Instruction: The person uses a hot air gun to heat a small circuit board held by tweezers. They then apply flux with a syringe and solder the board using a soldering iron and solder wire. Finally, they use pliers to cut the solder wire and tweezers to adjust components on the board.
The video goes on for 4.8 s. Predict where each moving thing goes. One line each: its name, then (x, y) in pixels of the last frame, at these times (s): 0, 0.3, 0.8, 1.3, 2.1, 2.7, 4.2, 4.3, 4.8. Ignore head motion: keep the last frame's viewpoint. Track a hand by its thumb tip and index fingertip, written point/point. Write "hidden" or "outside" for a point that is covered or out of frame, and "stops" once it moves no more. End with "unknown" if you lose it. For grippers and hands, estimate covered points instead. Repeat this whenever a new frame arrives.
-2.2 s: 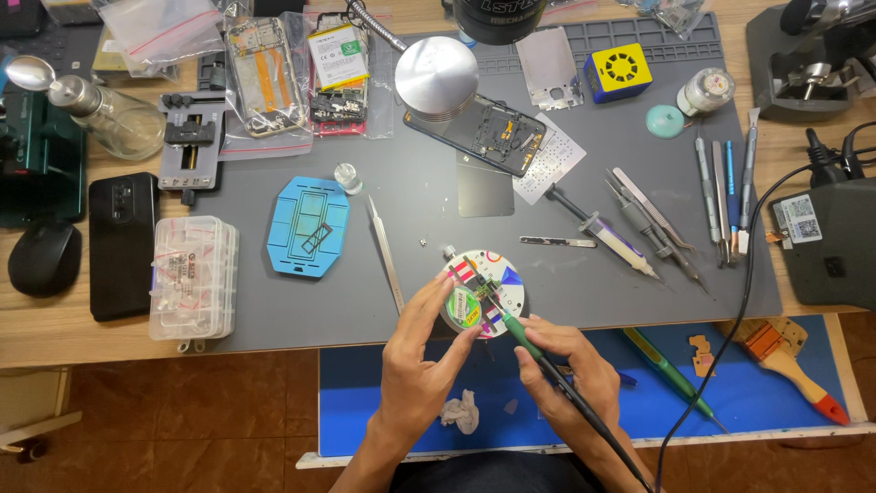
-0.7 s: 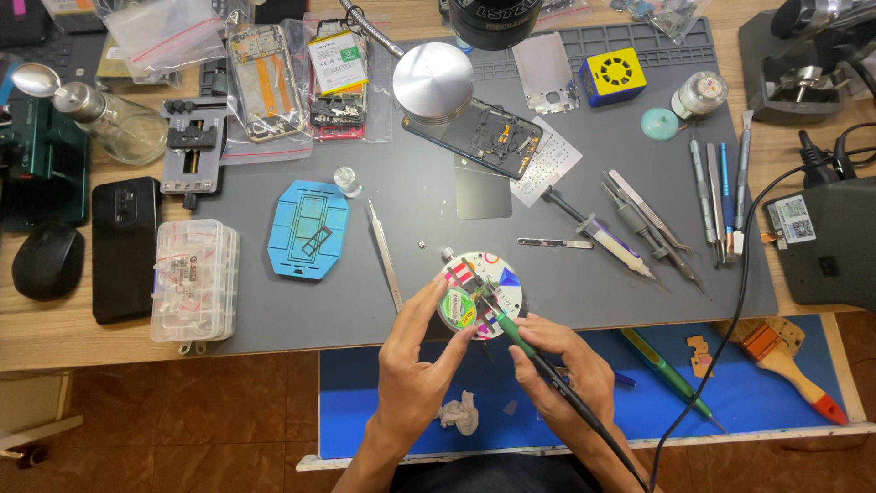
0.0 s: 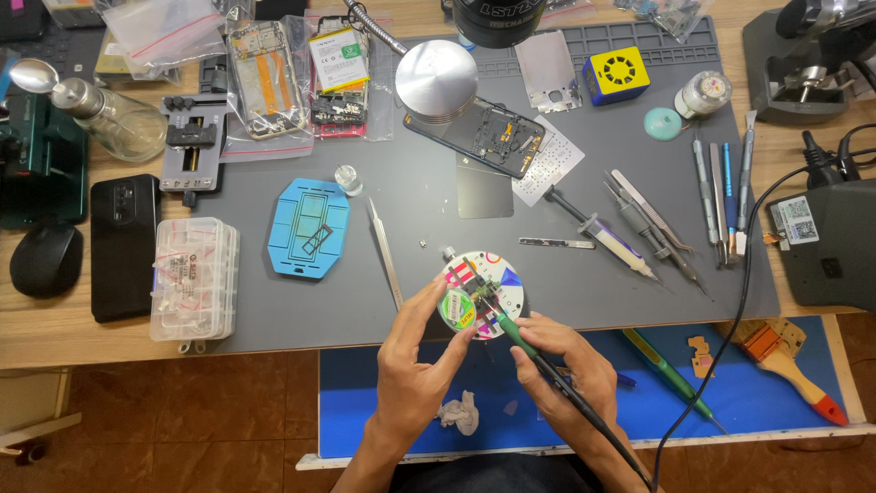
green and black soldering iron: (538, 359) (563, 348) (549, 355) (545, 354) (544, 354) (545, 354) (547, 314) (559, 321) (582, 351)
small green solder wick spool: (457, 310) (445, 314) (458, 308) (458, 310) (458, 309) (458, 308) (432, 299) (439, 297) (456, 311)
left hand: (470, 334)/(444, 282) (459, 338)/(431, 289) (472, 332)/(442, 283) (473, 332)/(445, 284) (471, 330)/(443, 283) (471, 331)/(443, 282) (445, 320)/(420, 277) (450, 318)/(425, 275) (470, 335)/(442, 285)
right hand: (516, 353)/(523, 335) (542, 343)/(550, 325) (525, 349)/(529, 334) (520, 346)/(526, 334) (521, 348)/(526, 335) (522, 347)/(526, 335) (507, 324)/(519, 286) (516, 330)/(528, 296) (568, 350)/(562, 317)

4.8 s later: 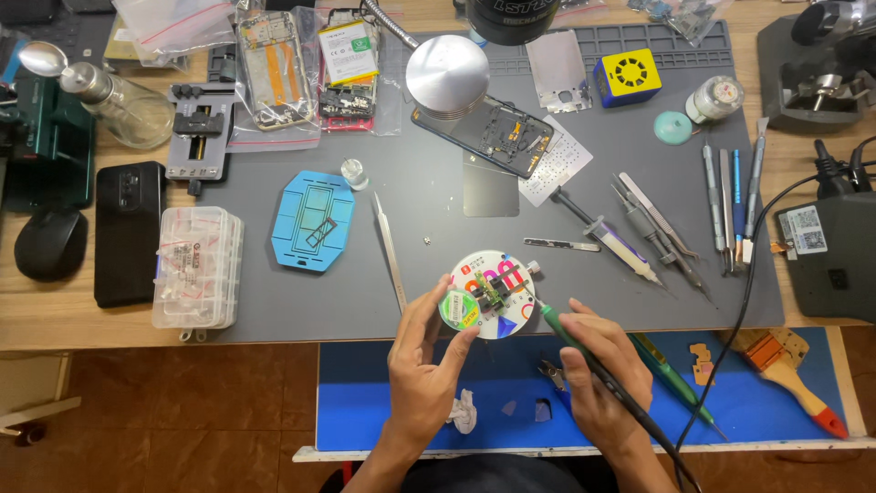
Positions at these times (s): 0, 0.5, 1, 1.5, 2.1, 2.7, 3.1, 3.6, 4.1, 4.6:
green and black soldering iron: (586, 355) (558, 353) (554, 349) stops
right hand: (571, 353)/(566, 320) (537, 346)/(537, 324) (532, 343)/(530, 319) stops

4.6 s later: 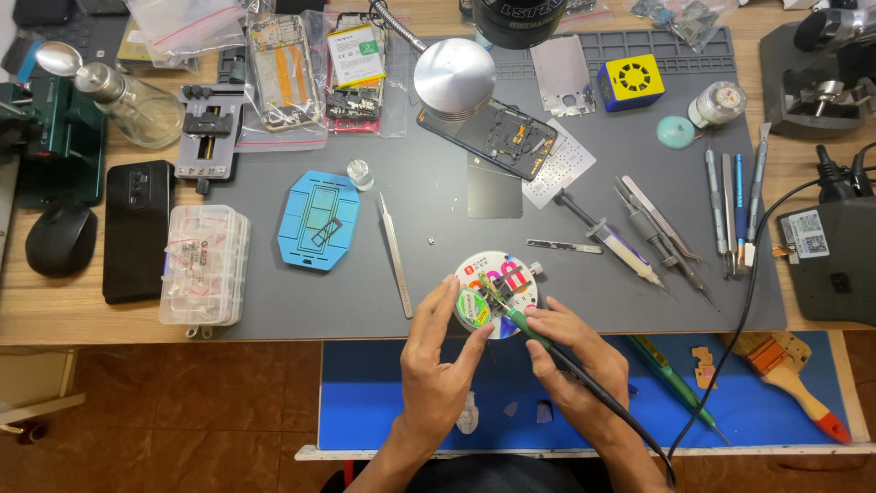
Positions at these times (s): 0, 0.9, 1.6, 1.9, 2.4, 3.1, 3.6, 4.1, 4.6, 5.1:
green and black soldering iron: (552, 351) (562, 351) (557, 349) (553, 349) (553, 349) (558, 353) (568, 327) (558, 336) (549, 311) (569, 339)
small green solder wick spool: (472, 310) (473, 309) (474, 311) (474, 310) (476, 305) (452, 303) (450, 292) (440, 313) (461, 306) (475, 309)
left hand: (486, 330)/(456, 282) (486, 330)/(454, 290) (490, 330)/(457, 294) (491, 329)/(458, 294) (490, 322)/(464, 282) (464, 329)/(438, 284) (457, 314)/(435, 273) (450, 338)/(423, 297) (473, 331)/(441, 290) (494, 326)/(459, 298)
right hand: (532, 343)/(531, 323) (541, 345)/(538, 321) (536, 344)/(534, 320) (534, 344)/(532, 322) (533, 344)/(532, 323) (540, 346)/(535, 328) (516, 342)/(549, 298) (500, 346)/(538, 313) (505, 338)/(526, 287) (552, 330)/(547, 312)

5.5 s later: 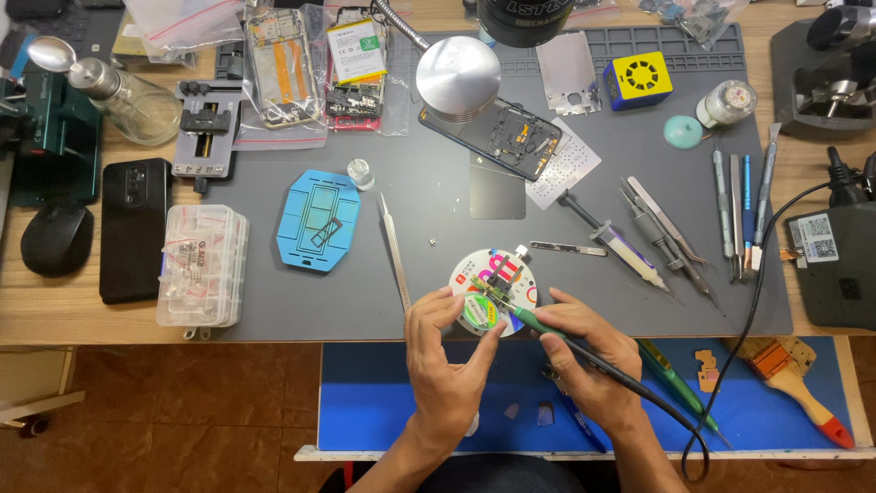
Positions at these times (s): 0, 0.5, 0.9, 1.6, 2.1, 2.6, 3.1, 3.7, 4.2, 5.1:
green and black soldering iron: (565, 341) (563, 336) (560, 338) (559, 343) (558, 342) (559, 342) (563, 338) (595, 347) outside outside
small green solder wick spool: (479, 314) (480, 308) (483, 306) (474, 309) (480, 316) (476, 314) (476, 314) (423, 315) (466, 319) (484, 383)
left hand: (500, 323)/(464, 306) (498, 322)/(464, 295) (500, 320)/(468, 293) (486, 330)/(459, 290) (495, 331)/(466, 305) (490, 331)/(463, 300) (489, 333)/(460, 299) (443, 340)/(409, 300) (478, 346)/(447, 296) (485, 394)/(474, 357)
right hand: (549, 336)/(541, 315) (545, 332)/(539, 311) (542, 332)/(537, 313) (539, 337)/(534, 318) (538, 337)/(533, 320) (540, 335)/(535, 318) (542, 328)/(535, 310) (576, 336)/(566, 328) outside outside

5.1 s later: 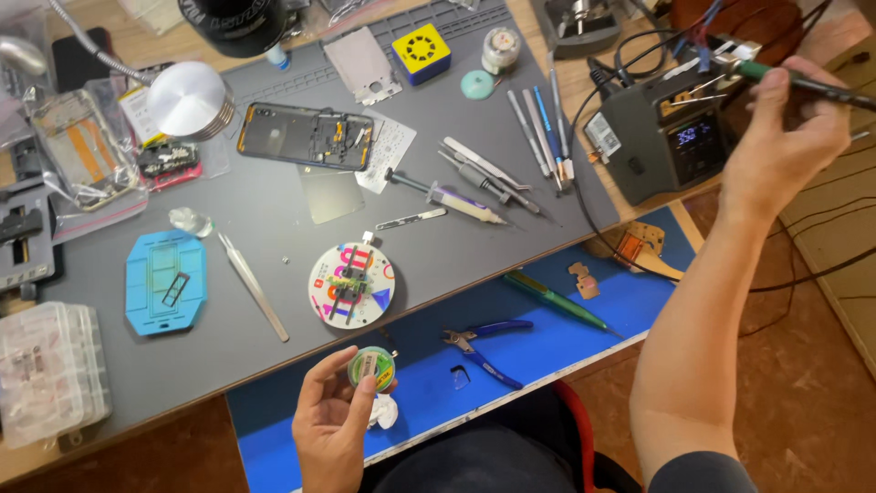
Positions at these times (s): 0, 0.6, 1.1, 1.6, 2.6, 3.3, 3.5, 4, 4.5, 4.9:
small green solder wick spool: (371, 370) (385, 377) (375, 395) (362, 394) (327, 407) (313, 387) (320, 386) (338, 400) (351, 402) (342, 399)
blue-handled cutting pliers: (483, 345) (483, 345) (483, 345) (474, 344) (398, 391) (377, 391) (392, 378) (401, 361) (410, 377) (402, 378)
left hand: (372, 379)/(356, 350) (382, 389)/(371, 357) (373, 405)/(365, 375) (367, 400)/(355, 370) (329, 407)/(321, 395) (318, 396)/(311, 405) (317, 395)/(310, 384) (339, 395)/(341, 378) (348, 391)/(354, 384) (340, 382)/(344, 378)
right hand: (784, 70)/(790, 64) (756, 83)/(772, 69) unknown

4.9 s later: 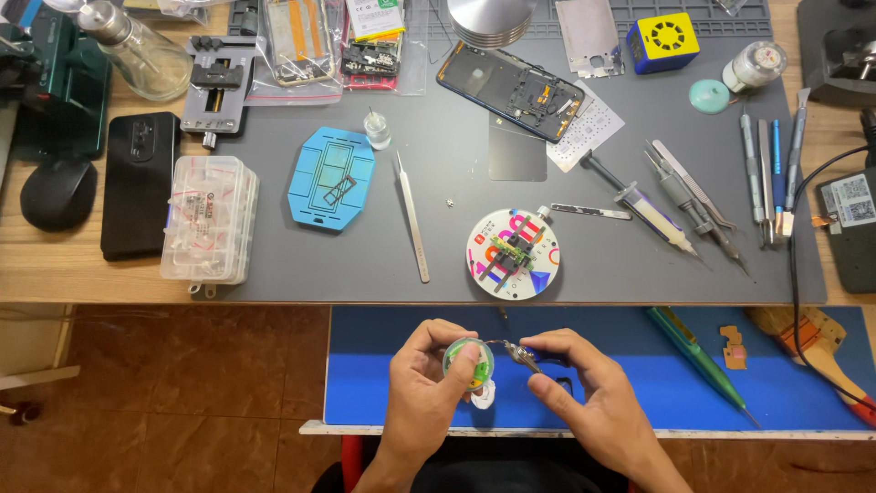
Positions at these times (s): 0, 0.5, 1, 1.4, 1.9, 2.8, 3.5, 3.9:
small green solder wick spool: (468, 363) (479, 370) (484, 374) (479, 373) (521, 401) (511, 382) stops
round colorful holder with small circuit board: (513, 253) (513, 253) (513, 253) (513, 253) (513, 253) (503, 234) stops
blue-handled cutting pliers: (543, 368) (542, 368) (540, 366) (541, 369) (604, 347) (596, 353) stops
left hand: (475, 346)/(475, 343) (482, 339)/(491, 347) (486, 342)/(490, 349) (486, 342)/(492, 352) (533, 392)/(530, 388) (537, 268)/(472, 196) (407, 229)/(408, 204) (385, 232)/(387, 212)
right hand: (533, 377)/(523, 345) (523, 380)/(524, 345) (519, 380)/(527, 343) (522, 382)/(522, 349) (574, 356)/(593, 323) (623, 296)/(624, 276) (543, 378)/(538, 362) (478, 398)/(488, 383)

